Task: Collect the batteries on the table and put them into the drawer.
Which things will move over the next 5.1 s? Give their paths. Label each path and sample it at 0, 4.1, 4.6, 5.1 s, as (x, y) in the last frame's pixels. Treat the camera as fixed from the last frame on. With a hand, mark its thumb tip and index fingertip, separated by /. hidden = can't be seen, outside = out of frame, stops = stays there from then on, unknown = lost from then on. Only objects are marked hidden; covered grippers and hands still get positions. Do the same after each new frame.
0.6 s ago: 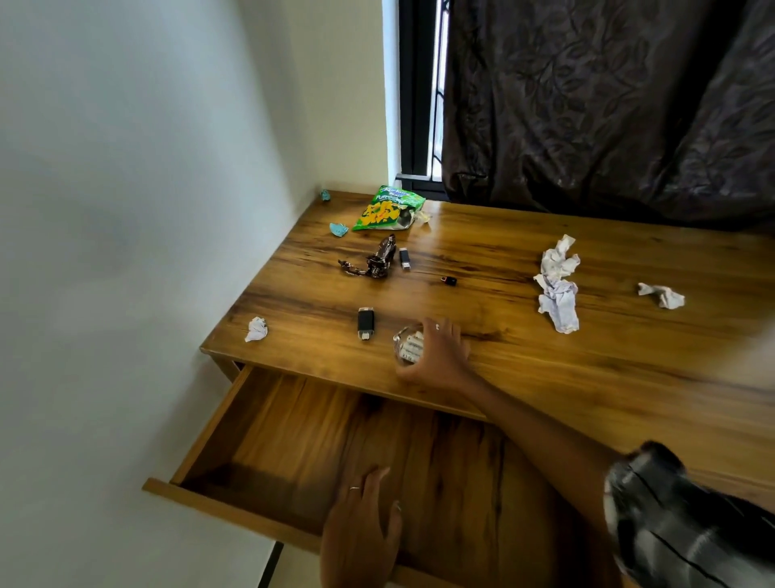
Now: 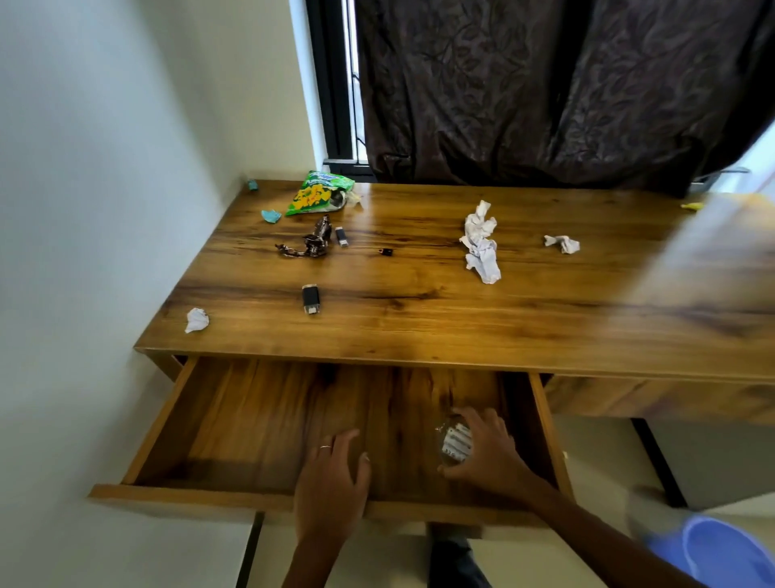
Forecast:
glass bowl of batteries: (457, 441) hidden hidden (500, 467)
wide black USB card reader: (311, 298) (305, 425) hidden hidden
slim dark USB stick: (341, 236) (299, 365) hidden hidden
left hand: (367, 448)/(359, 423) (303, 388)/(326, 389) unknown
right hand: (436, 473)/(452, 405) (300, 382)/(287, 369) unknown

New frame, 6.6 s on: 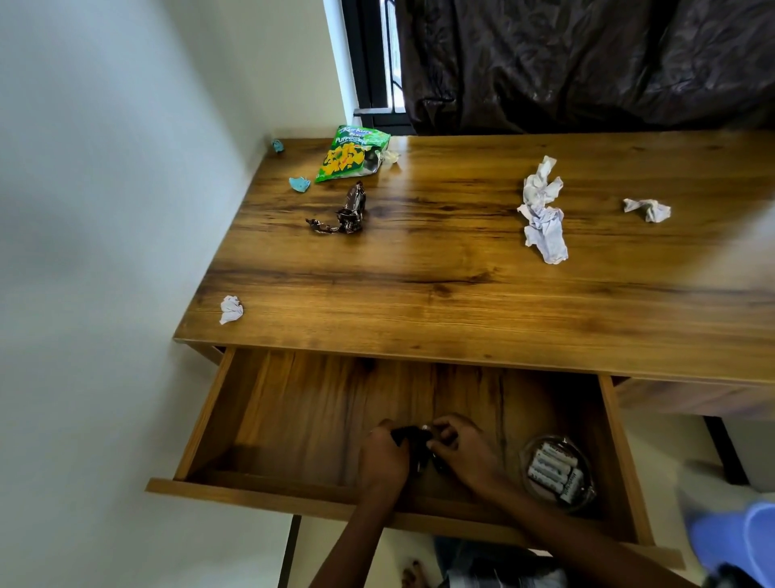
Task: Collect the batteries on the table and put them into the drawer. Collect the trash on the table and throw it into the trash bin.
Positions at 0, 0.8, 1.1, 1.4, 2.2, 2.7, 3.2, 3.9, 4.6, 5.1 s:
wooden drawer: (414, 443) (414, 443) (414, 443) (414, 443) (414, 443) (411, 443) (411, 411) (424, 375) hidden hidden
wide black USB card reader: (418, 451) (420, 469) (415, 472) (413, 472) (413, 470) (412, 482) (412, 482) hidden hidden hidden
slim dark USB stick: (408, 434) (403, 461) (404, 463) (401, 464) hidden hidden hidden hidden hidden hidden
left hand: (401, 433)/(405, 426) (399, 453)/(403, 431) (403, 451)/(406, 435) (400, 448)/(403, 434) (402, 426)/(398, 409) (428, 489)/(413, 453) (446, 454)/(412, 396) (419, 367)/(420, 336) (391, 317)/(383, 291) (342, 265)/(339, 244)
right hand: (429, 439)/(433, 422) (424, 454)/(426, 444) (424, 459)/(424, 444) (422, 459)/(416, 442) (419, 452)/(417, 427) (423, 544)/(429, 486) (424, 473)/(439, 404) (445, 379)/(443, 349) (413, 305)/(407, 295) (353, 165)/(352, 142)

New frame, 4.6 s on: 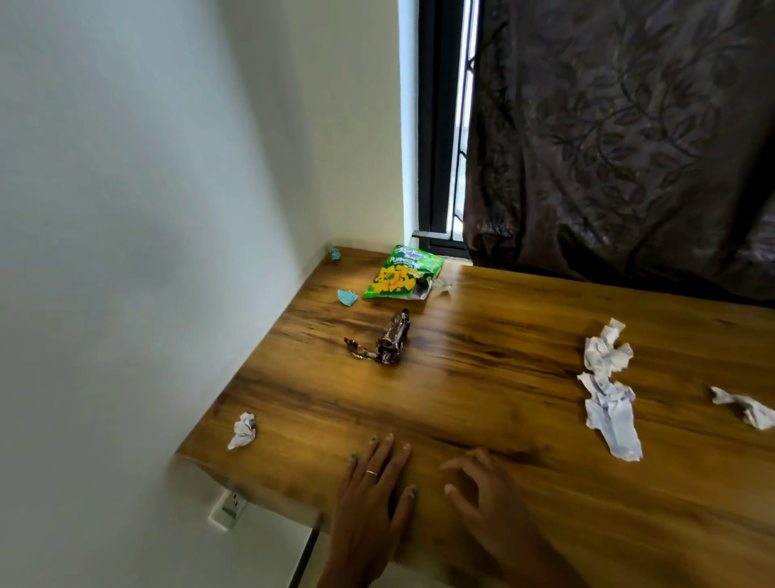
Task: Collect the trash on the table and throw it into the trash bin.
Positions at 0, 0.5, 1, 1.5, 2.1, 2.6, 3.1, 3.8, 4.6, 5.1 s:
green snack bag: (404, 274) (404, 274) (393, 264) (328, 340) (313, 355) (322, 360) (348, 379) (379, 386) (452, 424) (721, 562)
dark brown wrapper: (392, 338) (392, 338) (392, 338) (392, 338) (376, 311) (334, 357) (358, 395) (376, 402) hidden hidden
long crumpled white paper: (613, 416) (613, 416) (613, 416) (613, 416) (613, 416) (613, 416) (613, 416) (505, 347) (468, 387) outside
left hand: (414, 489)/(410, 448) (371, 406)/(371, 381) (347, 353)/(350, 350) (321, 337)/(337, 339) (308, 349)/(321, 353) (325, 359)/(333, 358) (316, 379)/(319, 384) (362, 390)/(368, 386) (449, 383)/(474, 371) outside
right hand: (442, 482)/(436, 463) (402, 295)/(405, 272) (398, 279)/(390, 264) (314, 361)/(324, 326) (359, 315)/(375, 289) (301, 355)/(319, 331) (511, 369)/(526, 352) (489, 359)/(504, 346) (434, 439)/(475, 374) (730, 565)/outside

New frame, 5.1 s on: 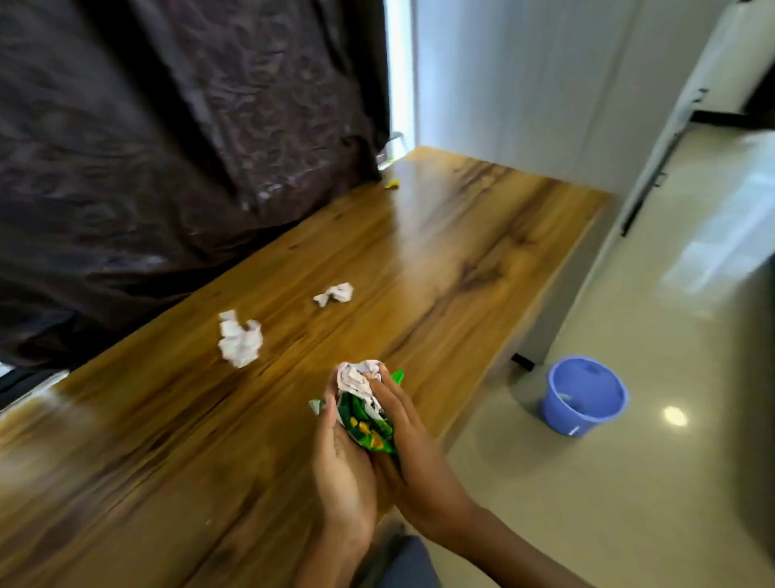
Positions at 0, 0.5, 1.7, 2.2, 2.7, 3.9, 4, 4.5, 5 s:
green snack bag: (367, 422) (543, 312) (598, 361) hidden hidden hidden hidden hidden hidden
long crumpled white paper: (360, 381) (548, 271) (603, 358) (603, 358) hidden hidden hidden hidden hidden
small twisted white paper: (335, 293) (335, 293) (335, 293) (335, 293) (335, 293) (330, 297) (332, 304) (351, 339) (351, 337)
yellow paper scrap: (392, 184) (392, 184) (392, 184) (392, 184) (392, 184) (392, 184) (392, 184) (392, 184) (370, 249)
left hand: (338, 393)/(359, 360) (561, 263)/(533, 280) (604, 370)/(591, 360) (614, 347)/(600, 336) unknown
right hand: (359, 431)/(366, 370) (556, 298)/(552, 267) (606, 375)/(610, 363) (628, 357)/(622, 347) unknown

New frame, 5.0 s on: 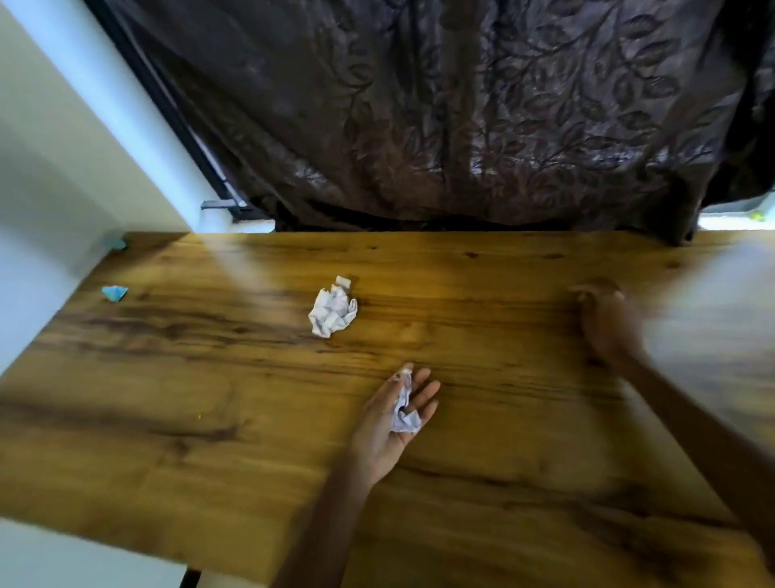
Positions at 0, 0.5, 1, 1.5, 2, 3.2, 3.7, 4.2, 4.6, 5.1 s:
round crumpled white paper: (333, 309) (333, 309) (321, 316) (171, 399) outside outside outside outside outside outside
small twisted white paper: (404, 406) (368, 453) (260, 484) (122, 522) outside outside outside outside outside outside
yellow paper scrap: (547, 328) (408, 387) (273, 444) (186, 458) hidden (9, 437) hidden hidden hidden hidden
flat blue paper scrap: (114, 292) (114, 292) (114, 292) (114, 292) (114, 292) (114, 292) (114, 292) (114, 292) (105, 287) (139, 303)
small teal paper ball: (117, 244) (117, 244) (117, 244) (117, 244) (117, 244) (117, 244) (117, 244) (117, 244) (117, 244) (147, 269)
left hand: (402, 379)/(418, 369) (361, 406)/(392, 396) (232, 438)/(253, 439) (115, 472)/(121, 471) outside/(11, 491) outside unknown
right hand: (590, 303)/(579, 301) (376, 423)/(355, 393) (312, 336)/(310, 301) (168, 412)/(155, 399) outside outside outside outside/(6, 332) (95, 287)/(99, 284) (105, 245)/(106, 252)

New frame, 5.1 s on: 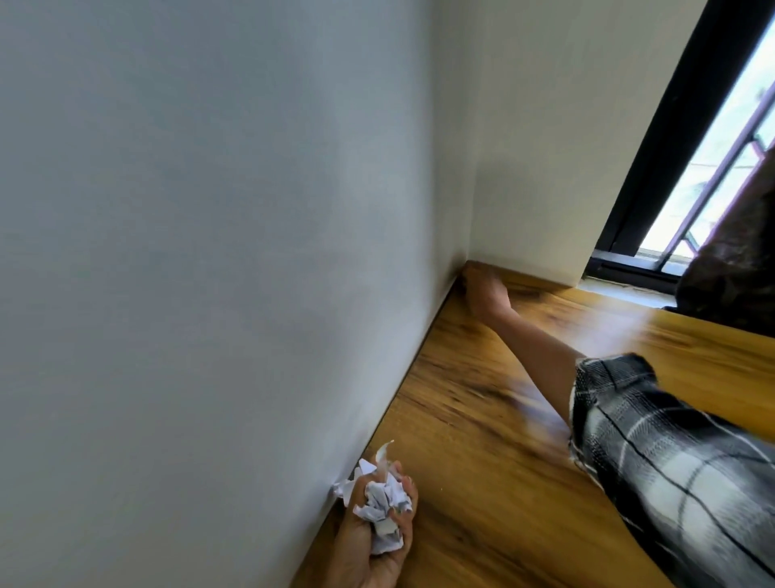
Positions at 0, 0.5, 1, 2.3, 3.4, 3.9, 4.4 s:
round crumpled white paper: (380, 483) (387, 499) outside hidden outside outside outside
small twisted white paper: (400, 545) (409, 565) outside hidden outside outside outside
small white paper ball: (399, 501) (408, 519) outside hidden outside outside outside
flat blue paper scrap: (559, 391) (653, 454) outside hidden hidden hidden hidden
small teal paper ball: (541, 333) (638, 412) outside hidden hidden hidden hidden
right hand: (469, 279)/(461, 286) (526, 353)/(517, 356) outside/(756, 518) outside outside outside outside

